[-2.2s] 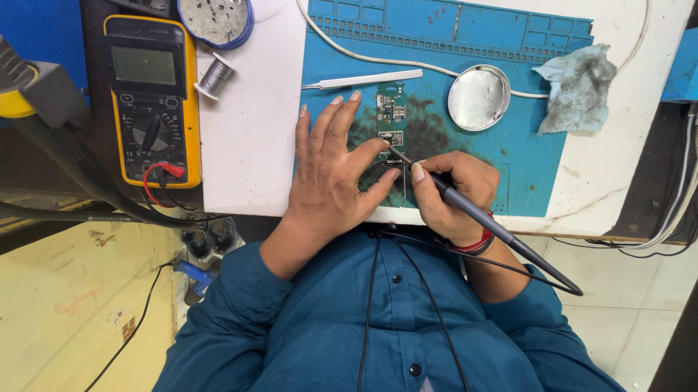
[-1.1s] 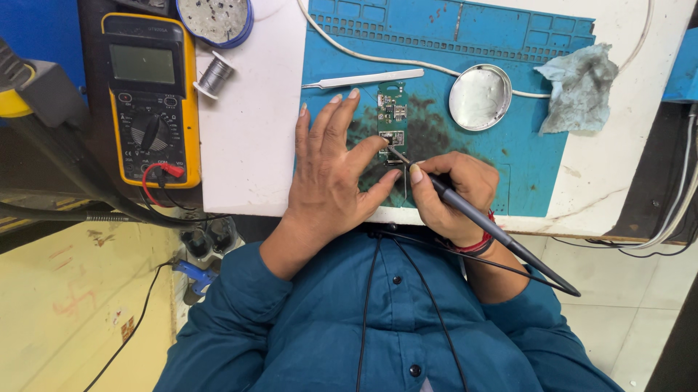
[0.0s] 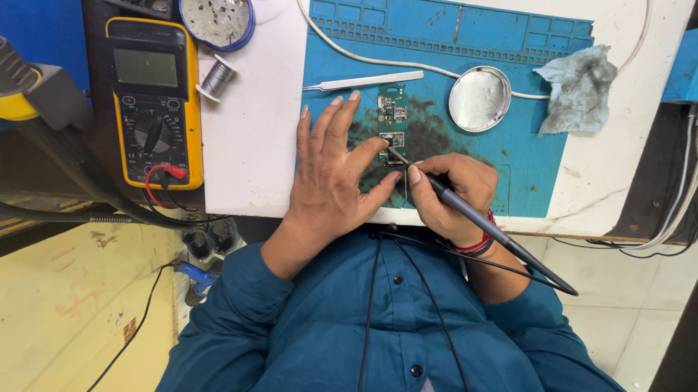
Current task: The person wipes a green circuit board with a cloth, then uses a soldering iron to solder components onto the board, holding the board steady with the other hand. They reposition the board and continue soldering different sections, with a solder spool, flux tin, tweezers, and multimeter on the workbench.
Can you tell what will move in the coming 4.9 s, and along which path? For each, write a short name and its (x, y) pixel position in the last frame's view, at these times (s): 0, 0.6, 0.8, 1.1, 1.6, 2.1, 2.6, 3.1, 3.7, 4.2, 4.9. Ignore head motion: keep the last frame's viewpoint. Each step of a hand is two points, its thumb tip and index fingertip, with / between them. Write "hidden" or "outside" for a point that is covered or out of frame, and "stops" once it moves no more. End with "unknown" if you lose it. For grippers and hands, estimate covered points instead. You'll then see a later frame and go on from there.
soldering iron: (454, 200) (457, 201) (456, 201) (457, 201) (454, 200) (455, 200) (456, 201) (429, 182) (422, 173) (454, 185) (455, 199)
green circuit board: (392, 124) (392, 124) (391, 125) (392, 124) (392, 125) (392, 124) (392, 124) (391, 126) (378, 145) (375, 143) (373, 138)
left hand: (395, 179)/(381, 145) (395, 180)/(380, 144) (396, 181)/(381, 145) (396, 181)/(381, 145) (396, 180)/(381, 145) (395, 180)/(381, 145) (396, 179)/(381, 144) (372, 168)/(363, 141) (368, 164)/(371, 140) (379, 163)/(383, 141) (384, 163)/(381, 151)
right hand: (413, 169)/(421, 168) (417, 169)/(426, 170) (416, 169)/(424, 170) (415, 169)/(423, 170) (414, 170)/(423, 171) (415, 169)/(424, 170) (417, 170)/(425, 171) (388, 168)/(417, 131) (412, 152)/(411, 123) (424, 152)/(436, 136) (421, 170)/(428, 167)

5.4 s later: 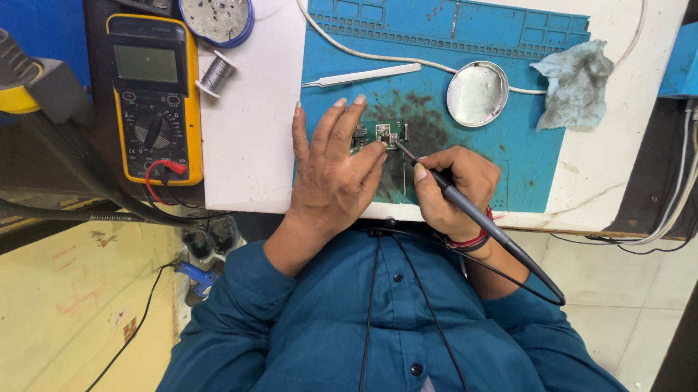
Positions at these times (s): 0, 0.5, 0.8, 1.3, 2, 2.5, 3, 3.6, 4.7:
soldering iron: (453, 195) (453, 195) (452, 194) (452, 193) (461, 182) (456, 184) stops
right hand: (421, 167)/(428, 164) (419, 166)/(427, 165) (419, 166)/(426, 164) (419, 165)/(425, 163) (424, 156)/(431, 149) (420, 158)/(426, 154) stops

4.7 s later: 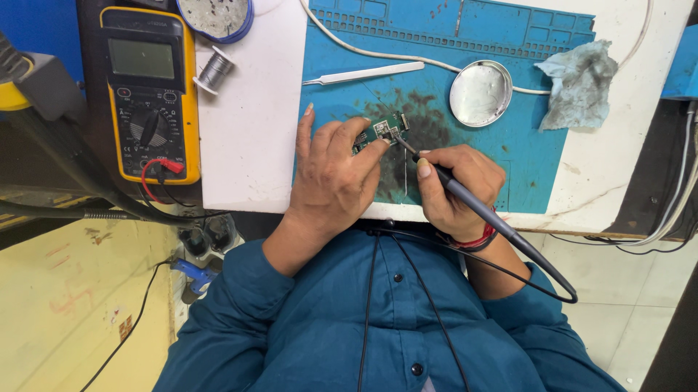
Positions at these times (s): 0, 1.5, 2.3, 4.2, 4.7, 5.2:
left hand: (374, 161)/(384, 144) (374, 153)/(380, 136) (360, 142)/(365, 119) unknown

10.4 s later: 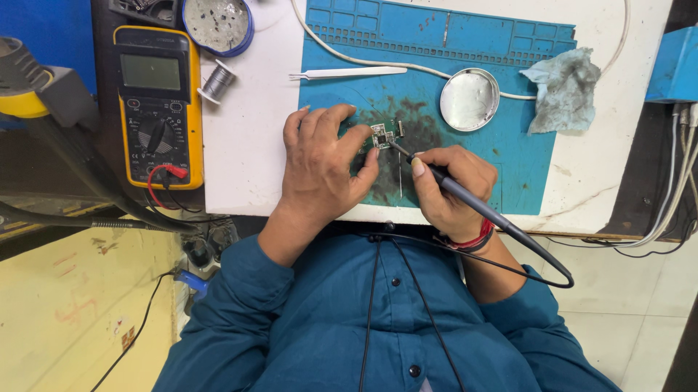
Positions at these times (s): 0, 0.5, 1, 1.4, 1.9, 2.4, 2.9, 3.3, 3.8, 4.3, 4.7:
soldering iron: (453, 187) (454, 189) (453, 186) (452, 187) (452, 187) (452, 188) (450, 186) (447, 186) (447, 185) (447, 186) (424, 180)
right hand: (417, 160)/(423, 160) (417, 161)/(422, 159) (418, 159)/(423, 158) (416, 160)/(422, 158) (417, 160)/(422, 157) (418, 160)/(424, 158) (415, 160)/(422, 156) (415, 160)/(420, 154) (413, 159)/(420, 156) (413, 161)/(419, 157) (401, 155)/(409, 124)

